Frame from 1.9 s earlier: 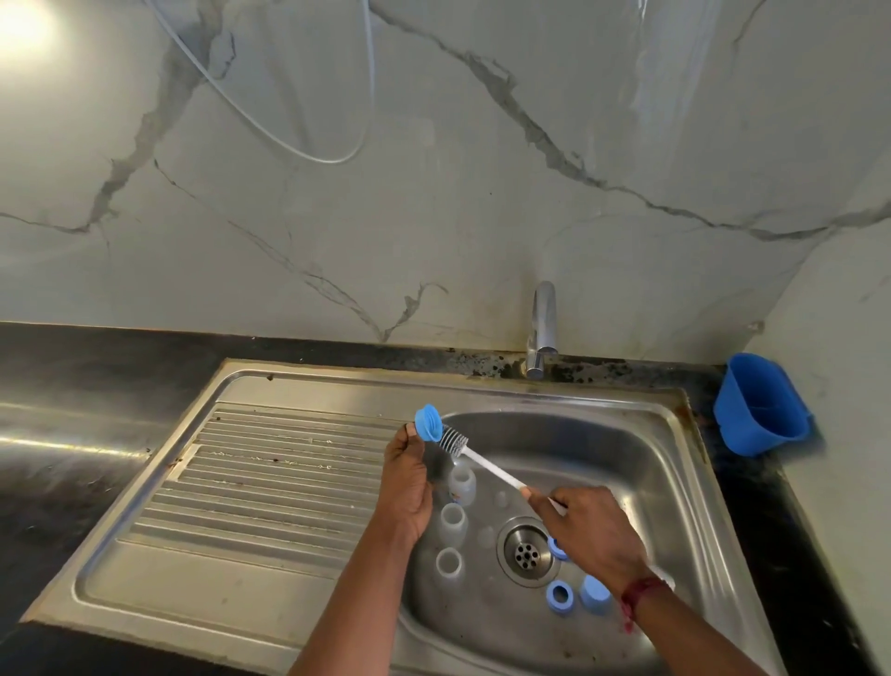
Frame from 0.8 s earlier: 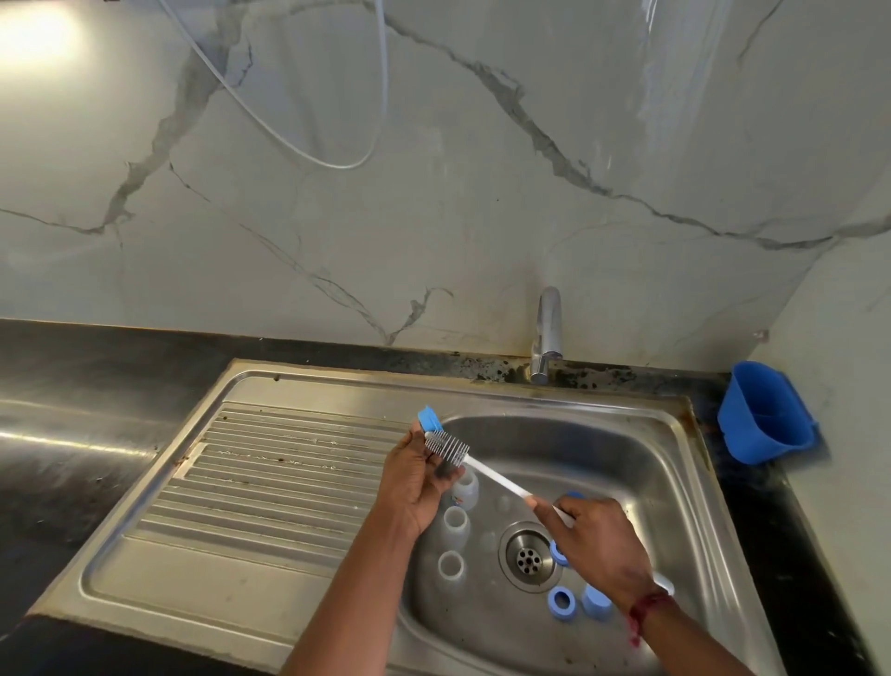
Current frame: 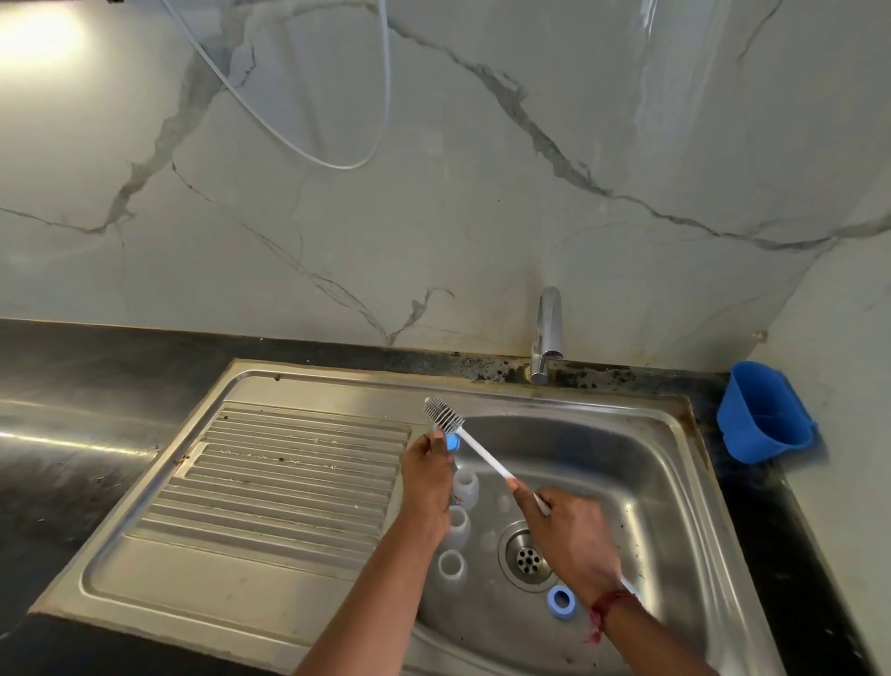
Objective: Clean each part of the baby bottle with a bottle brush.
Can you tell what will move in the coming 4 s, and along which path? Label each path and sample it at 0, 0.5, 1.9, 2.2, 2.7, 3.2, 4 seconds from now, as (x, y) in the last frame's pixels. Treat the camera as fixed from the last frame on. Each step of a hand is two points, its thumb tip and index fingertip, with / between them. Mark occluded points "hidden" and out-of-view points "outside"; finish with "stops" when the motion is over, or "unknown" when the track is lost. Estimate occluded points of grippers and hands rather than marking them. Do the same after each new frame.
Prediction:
white bottle brush: (493, 463) (503, 457) (510, 485) (516, 476) (520, 489) (512, 482) (522, 481)
blue bottle screw ring: (451, 442) (462, 445) (445, 450) (471, 452) (471, 454) (475, 451) (485, 446)
left hand: (439, 433)/(456, 441) (450, 439)/(461, 457) (434, 443)/(445, 437) (461, 445)/(472, 437) (461, 446)/(475, 442) (463, 445)/(472, 442) (473, 439)/(477, 434)
right hand: (515, 489)/(557, 533) (526, 481)/(566, 531) (539, 515)/(578, 563) (541, 507)/(570, 564) (540, 523)/(566, 583) (527, 513)/(553, 573) (543, 511)/(573, 572)

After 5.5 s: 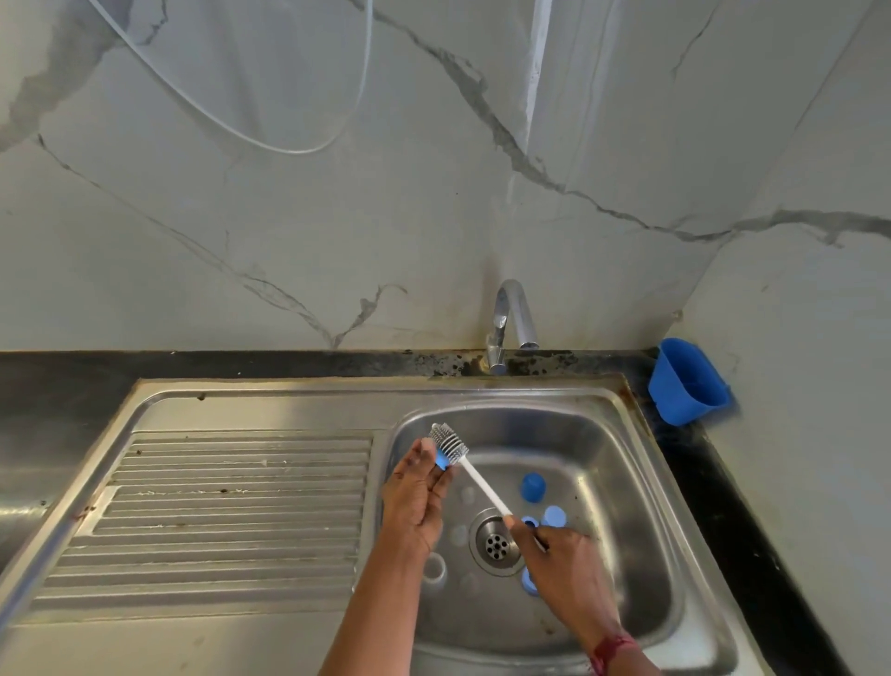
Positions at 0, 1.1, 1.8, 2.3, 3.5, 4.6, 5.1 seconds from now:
white bottle brush: (487, 489) (522, 426) (533, 427) (538, 426) (485, 471) (447, 478) (449, 445)
blue bottle screw ring: (441, 459) (499, 482) (514, 488) hidden (505, 486) stops
blue dome bottle cap: (533, 486) (533, 486) (533, 486) (542, 484) (409, 436) (379, 431) (374, 412)
left hand: (434, 445)/(435, 444) (517, 488)/(502, 473) (509, 490)/(508, 472) (531, 478)/(535, 459) (403, 427)/(411, 426) (375, 415)/(384, 419) (364, 409)/(376, 400)
right hand: (515, 516)/(539, 571) (540, 448)/(555, 484) (553, 446)/(571, 482) (558, 446)/(570, 482) (515, 491)/(532, 524) (480, 493)/(510, 515) (480, 471)/(512, 502)

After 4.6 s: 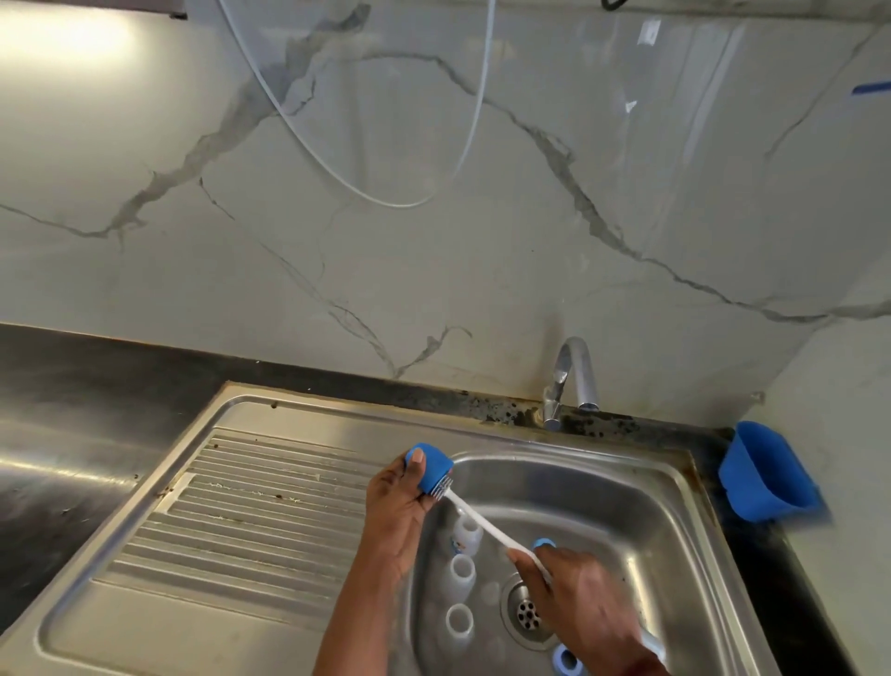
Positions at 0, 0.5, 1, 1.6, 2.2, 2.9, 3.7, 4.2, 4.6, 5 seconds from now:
white bottle brush: (487, 527) (494, 494) (479, 520) (495, 526) (502, 538) (538, 528) (519, 529) (518, 526) (523, 526) (529, 531)
blue dome bottle cap: (429, 467) (426, 447) (423, 460) (429, 470) (436, 480) (429, 496) (463, 502) (463, 496) (468, 493) (470, 485)
left hand: (428, 450)/(435, 455) (419, 443)/(430, 436) (424, 459)/(431, 443) (429, 470)/(431, 457) (433, 476)/(436, 464) (418, 477)/(417, 478) (478, 519)/(457, 478) (472, 518)/(456, 473) (473, 518)/(457, 476) (478, 505)/(463, 466)
right hand: (520, 550)/(548, 581) (523, 527)/(553, 567) (508, 554)/(541, 587) (522, 563)/(560, 612) (527, 574)/(568, 629) (563, 577)/(600, 631) (547, 560)/(570, 609) (544, 559)/(578, 613) (548, 560)/(588, 615) (556, 566)/(583, 619)

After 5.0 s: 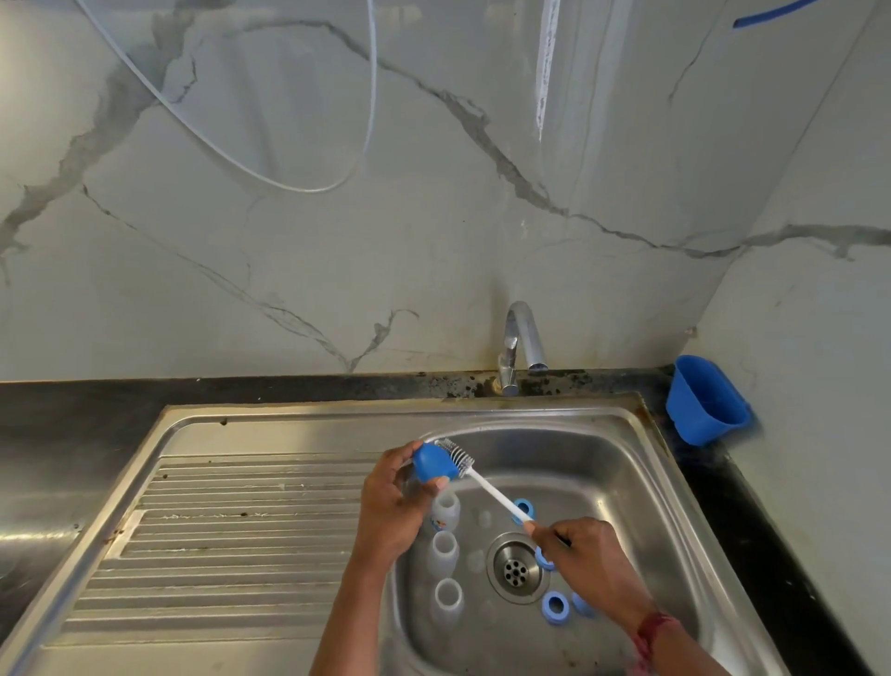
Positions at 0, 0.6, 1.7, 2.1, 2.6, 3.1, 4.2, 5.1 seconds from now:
white bottle brush: (500, 496) (498, 497) (479, 496) (472, 492) (466, 488) (504, 466) (495, 475) (501, 488)
blue dome bottle cap: (434, 464) (453, 460) (442, 442) (440, 435) (438, 427) (411, 444) (434, 483) (447, 493)
left hand: (446, 481)/(426, 447) (456, 474)/(439, 443) (448, 446)/(435, 428) (443, 438)/(431, 424) (439, 431)/(426, 419) (422, 450)/(401, 438) (452, 496)/(424, 472) (464, 501)/(432, 475)
right hand: (529, 523)/(561, 566) (520, 515)/(561, 558) (511, 518)/(557, 557) (504, 513)/(546, 553) (495, 510)/(535, 548) (529, 493)/(570, 534) (526, 479)/(566, 501) (534, 509)/(584, 545)

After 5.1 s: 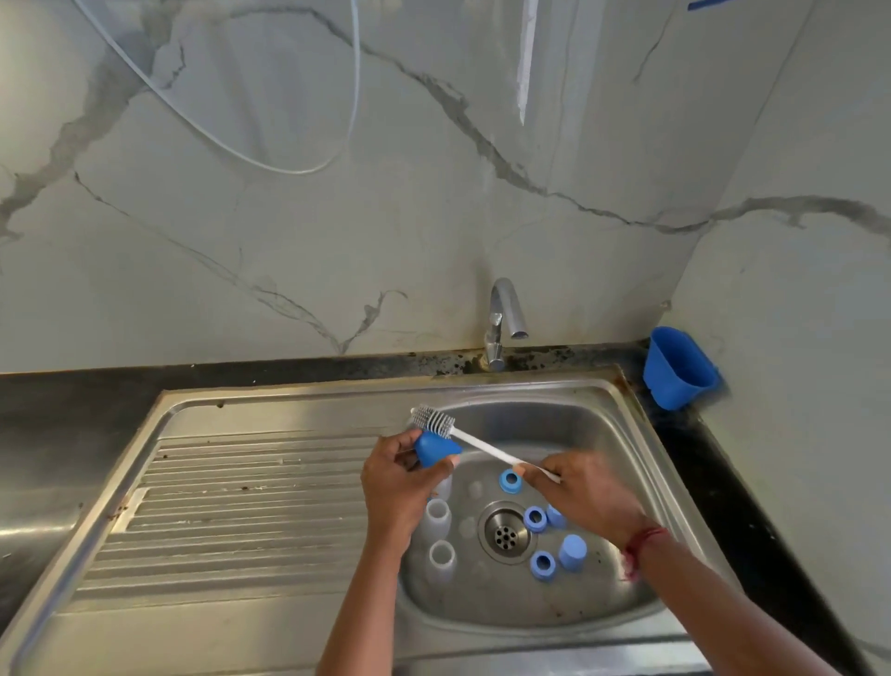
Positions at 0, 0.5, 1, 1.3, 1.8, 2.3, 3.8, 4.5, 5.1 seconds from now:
white bottle brush: (489, 449) (527, 483) (527, 458) (545, 436) (543, 415) (566, 399) (508, 458) (496, 467) (504, 469)
blue dome bottle cap: (437, 449) (455, 466) (485, 448) (495, 449) (533, 467) (548, 468) (553, 475) stops
clear baby bottle: (437, 518) (437, 518) (437, 518) (437, 518) (437, 518) (437, 518) (437, 518) (438, 516) (440, 471)
left hand: (454, 462)/(424, 439) (476, 477)/(440, 455) (506, 453)/(468, 441) (511, 441)/(480, 446) (543, 469)/(531, 459) (558, 472)/(541, 455) (450, 500)/(436, 496) (452, 510)/(431, 503) (449, 469)/(449, 475)
right hand: (520, 466)/(565, 496) (565, 510)/(616, 550) (557, 476)/(592, 517) (569, 461)/(588, 504) (561, 439)/(565, 476) (577, 423)/(576, 459) (525, 484)/(533, 515) (512, 495)/(527, 529) (529, 501)/(544, 537)

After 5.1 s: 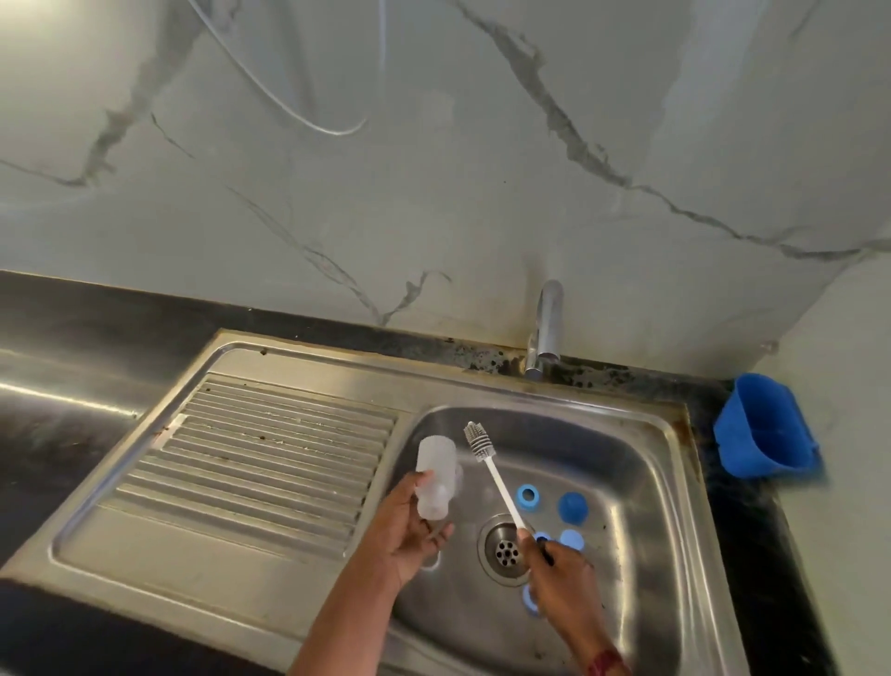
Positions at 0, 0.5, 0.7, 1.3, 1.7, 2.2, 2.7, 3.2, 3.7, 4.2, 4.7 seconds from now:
white bottle brush: (504, 492) (499, 519) (491, 517) (491, 493) (496, 488) (494, 470) (481, 490) (482, 479) (473, 501) (472, 483) (461, 500)
clear baby bottle: (436, 475) (392, 454) (386, 449) (421, 440) (422, 443) (428, 426) (416, 431) (418, 423) (407, 435) (403, 424) (399, 428)
left hand: (439, 479)/(440, 484) (411, 451)/(408, 451) (406, 447)/(370, 431) (435, 437)/(405, 427) (440, 436)/(404, 429) (453, 423)/(402, 412) (436, 438)/(407, 408) (438, 434)/(403, 408) (422, 447)/(401, 411) (425, 437)/(391, 401) (408, 442)/(398, 406)
right hand: (521, 536)/(529, 580) (529, 558)/(543, 607) (524, 550)/(538, 588) (507, 513)/(522, 530) (515, 501)/(537, 511) (505, 490)/(524, 521) (495, 501)/(531, 535) (490, 503)/(513, 555) (493, 525)/(520, 569) (495, 516)/(530, 576) (489, 532)/(522, 584)

